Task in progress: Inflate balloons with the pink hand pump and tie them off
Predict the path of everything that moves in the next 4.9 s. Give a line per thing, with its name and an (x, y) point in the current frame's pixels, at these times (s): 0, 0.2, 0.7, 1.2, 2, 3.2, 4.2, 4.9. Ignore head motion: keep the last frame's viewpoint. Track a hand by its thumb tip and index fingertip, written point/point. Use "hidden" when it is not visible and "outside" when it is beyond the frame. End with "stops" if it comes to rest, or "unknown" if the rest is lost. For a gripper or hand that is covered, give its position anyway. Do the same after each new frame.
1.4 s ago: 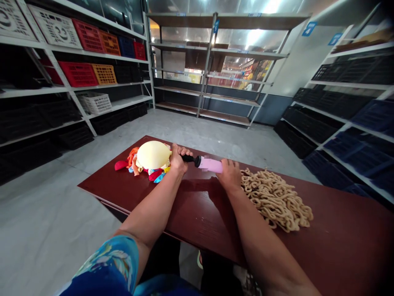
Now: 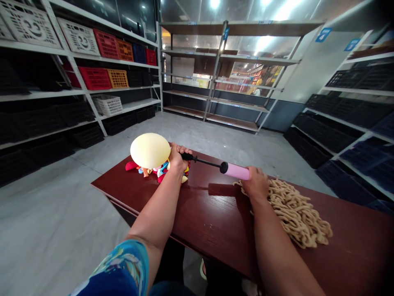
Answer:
pink hand pump: (229, 169) (224, 169) (220, 168) (222, 169) (227, 170) (216, 169) (216, 168) (220, 168)
left hand: (173, 140)/(177, 151) (176, 142)/(180, 153) (178, 142)/(181, 153) (179, 143)/(182, 154) (178, 143)/(181, 154) (185, 145)/(188, 157) (185, 144)/(188, 156) (181, 143)/(183, 155)
right hand: (245, 173)/(246, 170) (241, 174)/(242, 169) (236, 175)/(237, 168) (238, 175)/(239, 170) (243, 176)/(243, 171) (231, 176)/(232, 169) (230, 176)/(231, 167) (237, 175)/(237, 169)

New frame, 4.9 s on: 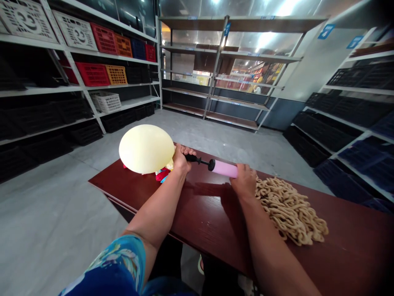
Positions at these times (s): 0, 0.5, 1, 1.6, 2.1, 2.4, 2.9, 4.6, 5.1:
pink hand pump: (219, 167) (220, 168) (214, 168) (227, 169) (215, 168) (226, 168) (214, 171) hidden (225, 185)
pale yellow balloon: (147, 149) (137, 148) (148, 148) (136, 144) (144, 147) (136, 145) (149, 145) (219, 152) (226, 146)
left hand: (179, 141)/(181, 153) (173, 139)/(175, 151) (181, 143)/(183, 154) (174, 140)/(175, 151) (184, 142)/(184, 154) (176, 140)/(177, 151) (188, 145)/(188, 156) unknown
right hand: (236, 173)/(236, 167) (236, 174)/(237, 168) (230, 175)/(231, 168) (245, 175)/(244, 170) (230, 177)/(230, 169) (243, 175)/(242, 170) (218, 180)/(226, 169) (220, 175)/(215, 165) (219, 176)/(216, 163)

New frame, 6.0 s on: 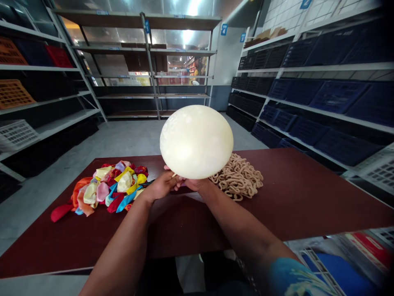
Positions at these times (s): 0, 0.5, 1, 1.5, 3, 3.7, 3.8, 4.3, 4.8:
pale yellow balloon: (196, 142) (204, 136) (155, 137) (151, 135) (174, 144) (196, 150) (195, 149) (202, 151) (172, 139)
short piece of tan cord: hidden hidden hidden hidden (177, 168) (169, 162) (177, 162) (159, 161) (162, 164)
left hand: (183, 180)/(180, 186) (180, 168)/(179, 175) (167, 165)/(164, 166) (162, 162)/(160, 165) (173, 164)/(174, 172) (182, 173)/(180, 177) (184, 175)/(180, 178) (186, 178)/(182, 181) (166, 166)/(163, 166)
right hand: (176, 172)/(169, 174) (183, 168)/(177, 170) (193, 162)/(193, 157) (224, 160)/(223, 160) (178, 173)/(182, 169) (188, 159)/(170, 153) (198, 151)/(176, 146) (155, 166)/(153, 154) (176, 163)/(178, 175)

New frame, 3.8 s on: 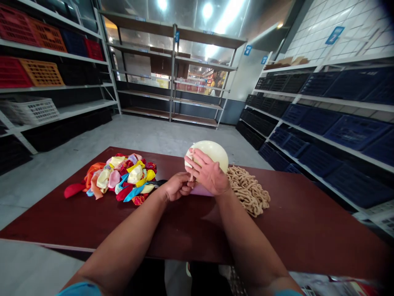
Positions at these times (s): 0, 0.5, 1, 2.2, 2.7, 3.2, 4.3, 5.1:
pale yellow balloon: (210, 155) (216, 159) (189, 142) (192, 131) (186, 147) (187, 149) (185, 146) (181, 144)
short piece of tan cord: (192, 164) (174, 160) (176, 164) (184, 172) (181, 169) (184, 169) (185, 169) (194, 169)
left hand: (196, 179)/(190, 181) (196, 182)/(191, 184) (179, 166)/(176, 166) (177, 164)/(174, 167) (178, 162)/(178, 170) (183, 166)/(185, 171) (183, 165)/(185, 170) (193, 172)/(190, 180)
right hand: (217, 159)/(194, 149) (171, 165)/(170, 153) (189, 165)/(189, 178) (184, 167)/(184, 168) (186, 174)/(183, 170) (185, 170)/(185, 169) (188, 167)/(188, 165) (200, 162)/(199, 163)

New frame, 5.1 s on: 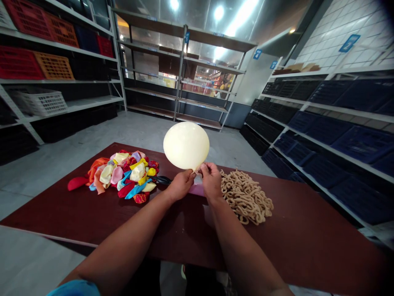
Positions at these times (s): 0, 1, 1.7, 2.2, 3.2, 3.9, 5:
pink hand pump: (196, 190) (196, 190) (196, 190) (196, 190) (196, 190) (182, 185) (192, 177)
pale yellow balloon: (186, 146) (182, 145) (188, 158) hidden hidden hidden hidden
red printed balloon: hidden hidden hidden (157, 158) (186, 167) (154, 159) (153, 159)
short piece of tan cord: (198, 171) (196, 162) hidden hidden hidden hidden hidden
left hand: (196, 174)/(193, 182) (189, 170)/(190, 165) (190, 171)/(189, 173) (185, 168)/(185, 168) (192, 178)/(194, 180) (162, 154)/(162, 148) (162, 154)/(159, 151)
right hand: (203, 164)/(202, 166) (206, 158)/(208, 160) unknown

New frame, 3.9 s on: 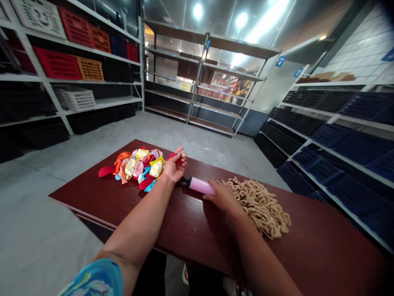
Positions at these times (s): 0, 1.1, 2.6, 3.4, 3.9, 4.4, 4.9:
pink hand pump: (198, 186) (208, 179) (210, 178) (217, 177) (207, 175) (215, 177) (207, 176)
red printed balloon: (174, 158) (172, 157) (157, 153) (149, 153) (155, 153) (150, 155) (149, 154)
left hand: (182, 154)/(182, 148) (180, 154)/(178, 151) (174, 149)/(177, 165) (170, 147)/(173, 161) (176, 149)/(179, 164) (171, 148)/(174, 162) (171, 148)/(175, 163)
right hand: (205, 197)/(208, 185) (213, 190)/(216, 178) (222, 186)/(223, 180) (227, 183)/(229, 179) (219, 182)/(219, 177) (227, 182)/(228, 177) (219, 182)/(219, 176)

